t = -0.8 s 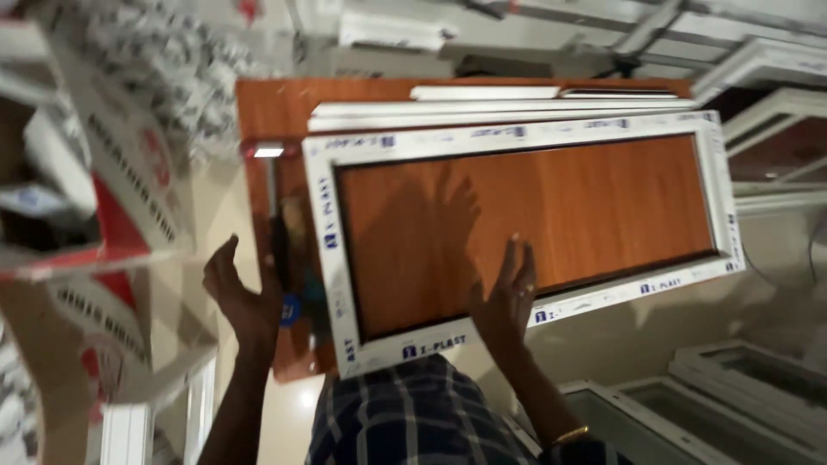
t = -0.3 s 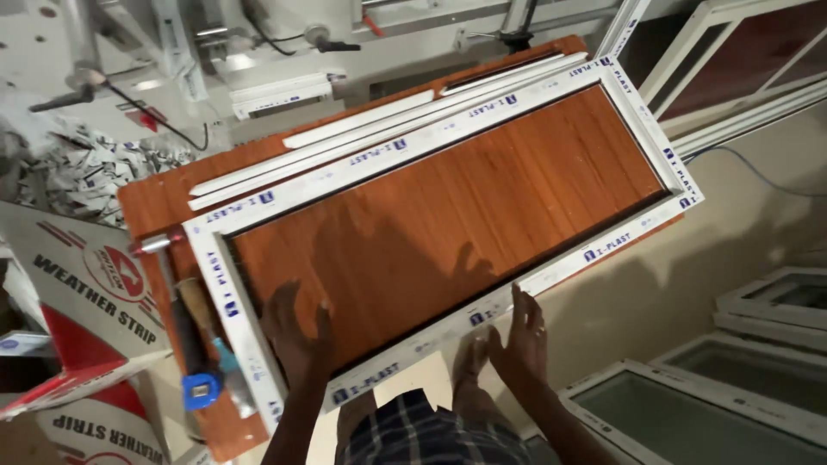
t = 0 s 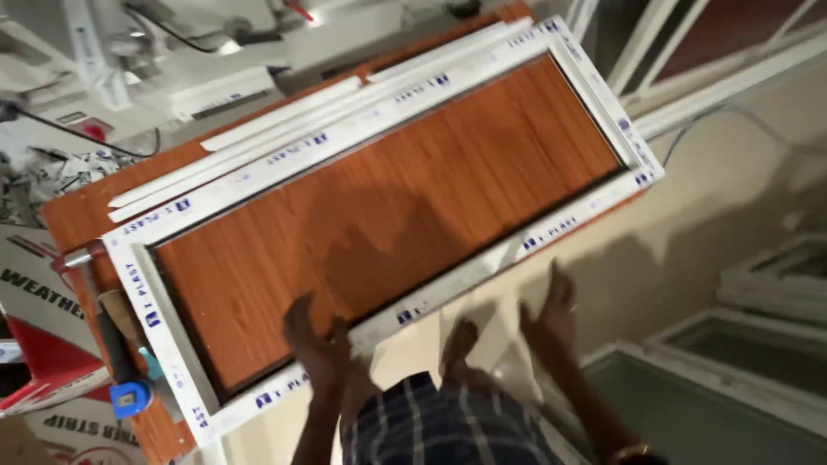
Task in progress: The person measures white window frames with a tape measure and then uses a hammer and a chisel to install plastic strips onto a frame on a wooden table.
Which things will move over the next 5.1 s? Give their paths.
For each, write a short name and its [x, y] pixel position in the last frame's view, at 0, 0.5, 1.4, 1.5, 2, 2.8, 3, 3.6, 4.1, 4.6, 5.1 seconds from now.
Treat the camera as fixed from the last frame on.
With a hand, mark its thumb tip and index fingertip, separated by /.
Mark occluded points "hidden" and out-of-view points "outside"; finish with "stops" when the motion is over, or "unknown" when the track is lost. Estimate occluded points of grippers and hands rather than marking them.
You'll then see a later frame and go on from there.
black air blow gun with blue hose: [464, 8] [464, 8] [464, 8] [464, 8] [465, 2] outside [620, 15] [640, 50] [682, 122] [641, 161] [541, 219]
left hand: [336, 316]/[310, 294] [443, 283]/[421, 257] [496, 268]/[444, 234] [498, 268]/[447, 238] [501, 269]/[450, 240] [496, 269]/[446, 240] [496, 270]/[447, 240] [496, 271]/[449, 240] [495, 276]/[449, 243] [498, 271]/[446, 239] [495, 269]/[449, 241]
right hand: [520, 301]/[556, 261] [624, 242]/[685, 205] outside [480, 8]/outside [476, 6]/outside outside [616, 26]/[610, 15] [631, 60]/[630, 57] [675, 131]/[673, 131] [636, 171]/[632, 168] [541, 230]/[534, 225]

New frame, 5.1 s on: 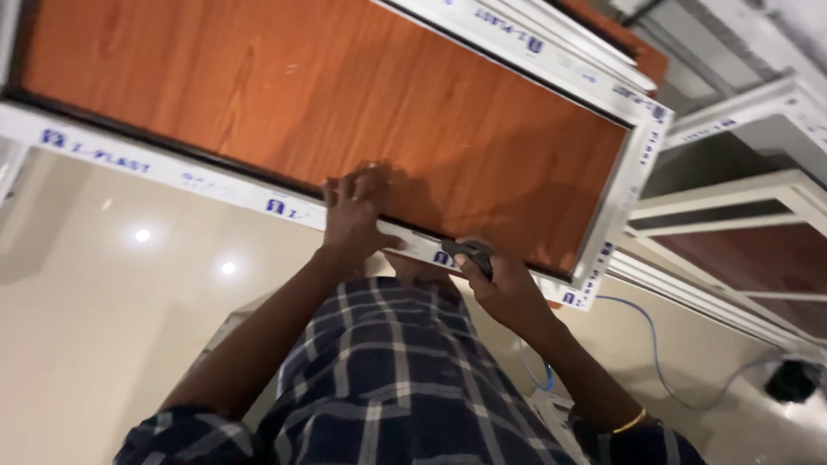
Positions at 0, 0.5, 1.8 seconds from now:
black air blow gun with blue hose: [470, 253] [522, 237] [593, 62]
left hand: [398, 248]/[387, 187] [210, 167]/[177, 129] [36, 26]/outside
right hand: [460, 261]/[461, 251] [522, 248]/[516, 234] [581, 63]/[580, 83]

